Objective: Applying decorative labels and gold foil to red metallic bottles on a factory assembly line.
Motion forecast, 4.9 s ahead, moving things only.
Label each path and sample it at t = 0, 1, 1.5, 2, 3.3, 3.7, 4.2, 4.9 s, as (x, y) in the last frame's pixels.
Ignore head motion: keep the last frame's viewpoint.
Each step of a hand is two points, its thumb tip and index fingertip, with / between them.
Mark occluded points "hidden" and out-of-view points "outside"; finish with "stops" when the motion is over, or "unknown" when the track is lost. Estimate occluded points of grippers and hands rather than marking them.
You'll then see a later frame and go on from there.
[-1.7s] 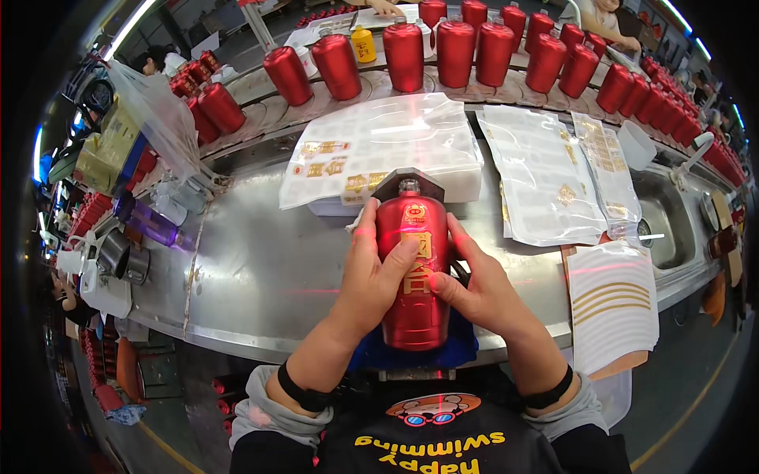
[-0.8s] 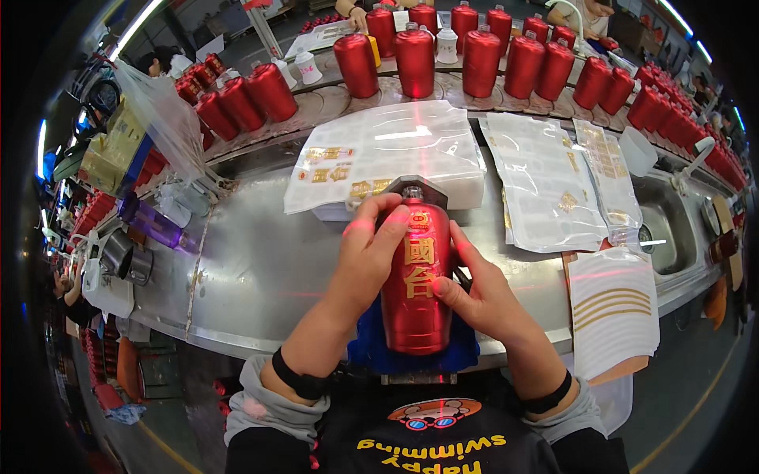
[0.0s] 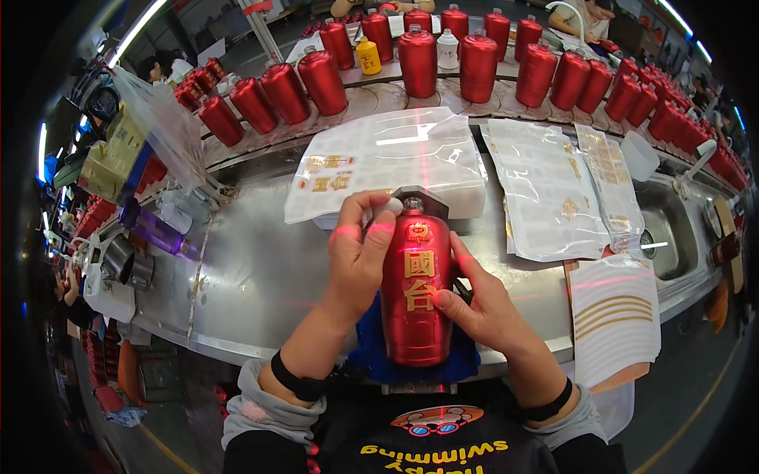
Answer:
dark green squeegee card: (463, 290) (463, 290) (463, 290) (463, 290) (463, 290) (463, 290) (463, 290) (491, 255)
left hand: (394, 214)/(392, 204) (406, 221)/(398, 202) (410, 226)/(398, 203) (408, 223)/(399, 201) (410, 226)/(401, 192) (408, 223)/(403, 193) (387, 224)/(381, 188) (398, 252)/(391, 221)

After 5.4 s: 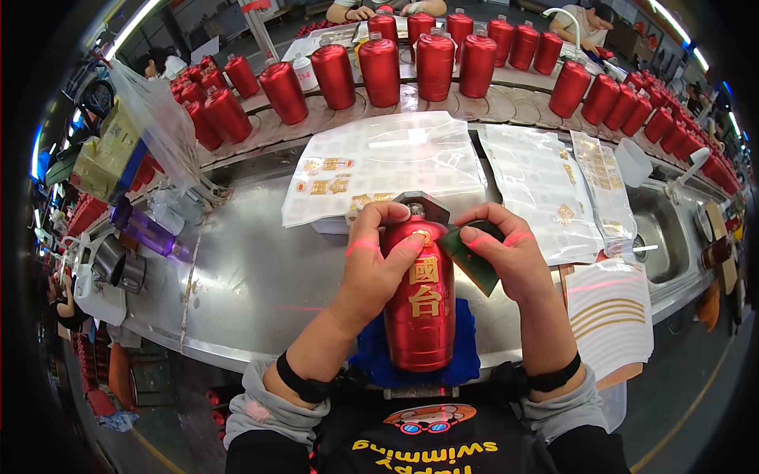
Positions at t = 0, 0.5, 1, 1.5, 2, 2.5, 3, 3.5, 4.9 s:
red metallic bottle with gold characters: (420, 292) (421, 292) (419, 292) (419, 293) (419, 292) (419, 294) (429, 285) (432, 271) (436, 269)
small white cloth wad: (401, 214) hidden hidden hidden hidden (423, 222) (377, 305) (384, 299) (386, 300)
left hand: (418, 239)/(404, 216) (414, 238)/(406, 212) (412, 234)/(406, 214) (407, 232)/(406, 211) (415, 230)/(406, 205) (415, 249)/(425, 216) (432, 356)/(391, 291) (436, 339)/(396, 283) (439, 340)/(394, 282)
right hand: (462, 235)/(457, 223) (463, 234)/(460, 224) (472, 232)/(468, 216) (459, 264)/(439, 233) (465, 270)/(446, 237) (460, 307)/(459, 273) (471, 317)/(467, 275) (478, 294)/(471, 256) (485, 285)/(481, 249)

